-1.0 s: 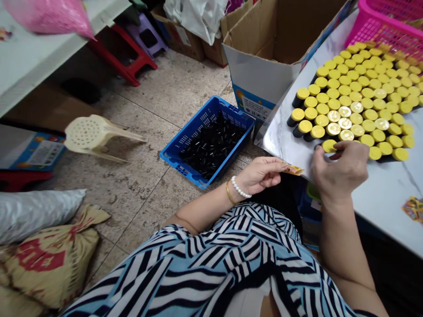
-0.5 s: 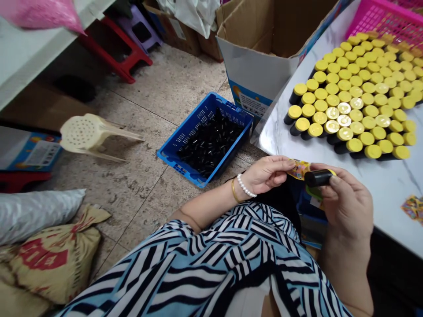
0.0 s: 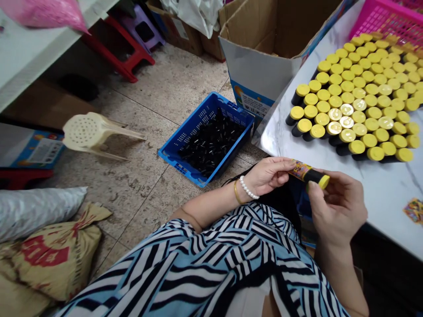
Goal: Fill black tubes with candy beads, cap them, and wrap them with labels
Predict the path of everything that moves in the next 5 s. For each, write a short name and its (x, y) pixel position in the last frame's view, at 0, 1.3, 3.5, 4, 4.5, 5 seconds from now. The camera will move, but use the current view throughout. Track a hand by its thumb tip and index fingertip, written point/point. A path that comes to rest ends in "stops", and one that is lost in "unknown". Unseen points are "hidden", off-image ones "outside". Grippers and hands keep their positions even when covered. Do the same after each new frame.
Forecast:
black tube with yellow cap: (316, 178) (322, 180) outside hidden hidden hidden
colorful yellow label sleeve: (299, 171) (318, 176) outside hidden hidden hidden
colorful yellow label sleeve: hidden hidden hidden (420, 209) (389, 208) (319, 197)
left hand: (301, 165)/(299, 169) (333, 192)/(331, 174) (333, 173)/(325, 168) (332, 178)/(326, 170) (365, 201)/(347, 204) (332, 188)/(315, 188)
right hand: (309, 184)/(327, 172) (319, 191)/(331, 180) outside outside (376, 213)/(386, 211) (327, 194)/(318, 198)

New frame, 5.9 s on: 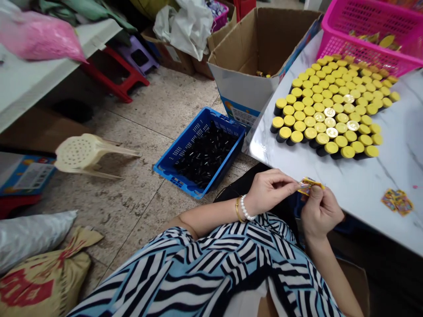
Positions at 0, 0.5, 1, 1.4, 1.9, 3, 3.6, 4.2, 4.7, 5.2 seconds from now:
black tube with yellow cap: (330, 149) (330, 149) (327, 148) (334, 171) (325, 176) (325, 182) (307, 180) (306, 183) (340, 145) hidden
colorful yellow label sleeve: (309, 186) (300, 174) (290, 167) (301, 164) (309, 167) (315, 177) (305, 177) (303, 180) (339, 140) hidden
left hand: (303, 186)/(299, 186) (301, 176)/(293, 176) (291, 163)/(286, 165) (304, 159)/(299, 161) (312, 163)/(308, 165) (311, 180)/(308, 162) (312, 175)/(308, 171) (317, 171)/(304, 177) (310, 153)/(307, 155) (310, 161)/(306, 161)
right hand: (313, 188)/(305, 196) (298, 180)/(297, 192) (321, 154)/(333, 143) (337, 174)/(341, 162) (329, 176)/(333, 171) (315, 189)/(335, 177) (305, 189)/(315, 178) (309, 184)/(313, 178) (348, 143)/(356, 141) outside

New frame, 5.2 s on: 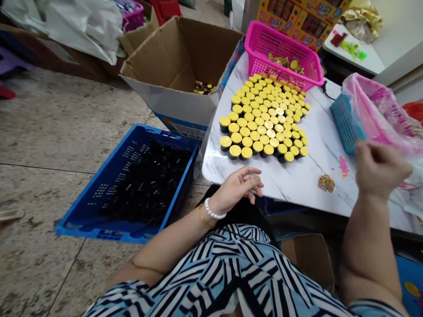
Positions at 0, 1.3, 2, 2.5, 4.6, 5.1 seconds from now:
black tube with yellow cap: (288, 158) (288, 158) (288, 158) (289, 160) (257, 204) (258, 198)
left hand: (263, 177)/(261, 174) (262, 196)/(258, 185) (257, 205)/(251, 199) (251, 196)/(250, 197) (262, 214)/(259, 195) (260, 210)/(259, 194)
right hand: (362, 144)/(361, 141) (263, 198)/(263, 193) (255, 204)/(255, 208) (286, 158)/(293, 160) (261, 210)/(265, 193) (263, 202)/(263, 195)

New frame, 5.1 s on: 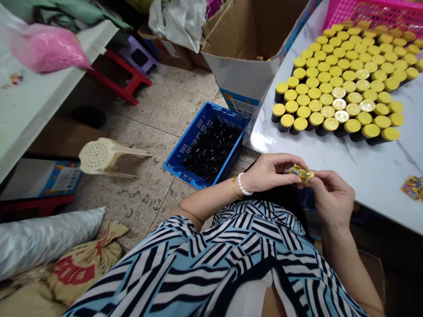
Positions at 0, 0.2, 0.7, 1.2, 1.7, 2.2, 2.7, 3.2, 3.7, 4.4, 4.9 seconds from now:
black tube with yellow cap: (303, 173) (302, 173) outside hidden hidden hidden hidden hidden hidden hidden hidden
colorful yellow label sleeve: (299, 171) (298, 169) outside hidden hidden hidden hidden hidden hidden hidden hidden
colorful yellow label sleeve: hidden hidden hidden hidden (381, 182) (302, 178) (304, 174) (302, 172) (296, 175) (295, 174) (286, 176)
left hand: (304, 184)/(304, 170) (305, 177)/(304, 167) (334, 160)/(326, 146) (330, 156)/(327, 151) (344, 198)/(334, 171) (301, 174)/(298, 172) (295, 180)/(295, 177) (295, 177)/(292, 173) (290, 174)/(288, 174) (290, 174)/(281, 174) (280, 178)/(276, 175)
right hand: (307, 182)/(309, 175) (310, 184)/(315, 164) outside outside (381, 189)/(376, 192) (301, 179)/(302, 180) (304, 174)/(299, 179) (299, 176)/(296, 185) (292, 179)/(290, 183) (288, 176)/(289, 180) (281, 178)/(285, 186)

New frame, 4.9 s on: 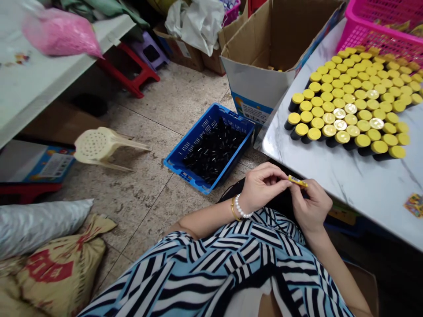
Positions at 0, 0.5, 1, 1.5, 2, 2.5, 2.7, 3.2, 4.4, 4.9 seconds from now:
black tube with yellow cap: (312, 136) (312, 136) (312, 136) (309, 138) (319, 175) (320, 174) (316, 176) (318, 175) (319, 184) (312, 186)
colorful yellow label sleeve: (297, 181) (294, 181) (288, 172) (288, 175) (295, 171) (300, 170) (300, 170) (299, 173) (307, 179) (303, 183)
left hand: (294, 182)/(288, 180) (294, 184)/(290, 179) (286, 171)/(282, 171) (287, 169)/(282, 171) (295, 164)/(289, 168) (302, 164)/(297, 168) (299, 163)/(296, 169) (299, 165)/(293, 170) (309, 189)/(304, 160) (310, 197)/(311, 178)
right hand: (292, 183)/(294, 191) (288, 181)/(289, 184) (310, 146)/(319, 132) (301, 142)/(312, 127) (328, 178)/(326, 167) (321, 173)/(328, 171) (314, 175)/(327, 172) (318, 172)/(328, 172) (311, 191)/(329, 179) (308, 197)/(321, 182)

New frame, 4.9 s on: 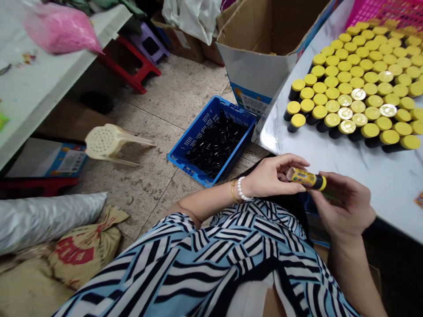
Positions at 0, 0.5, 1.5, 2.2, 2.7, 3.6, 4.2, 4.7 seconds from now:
black tube with yellow cap: (311, 180) (300, 177) (313, 178) (312, 172) (314, 183) (332, 171) (384, 110) hidden
colorful yellow label sleeve: (302, 177) (296, 175) (311, 173) (316, 169) (318, 180) (337, 166) (386, 105) hidden
left hand: (308, 192)/(310, 172) (303, 183)/(304, 172) (321, 165)/(307, 177) (332, 155)/(316, 171) (331, 161)/(320, 183) (343, 165)/(329, 181) (330, 174)/(331, 166) (319, 170)/(320, 168)
right hand: (307, 192)/(322, 176) (300, 194)/(310, 179) (318, 181)/(323, 176) (317, 179)/(321, 179) (318, 192)/(319, 192) (326, 182)/(336, 178) (380, 126)/(384, 117) unknown

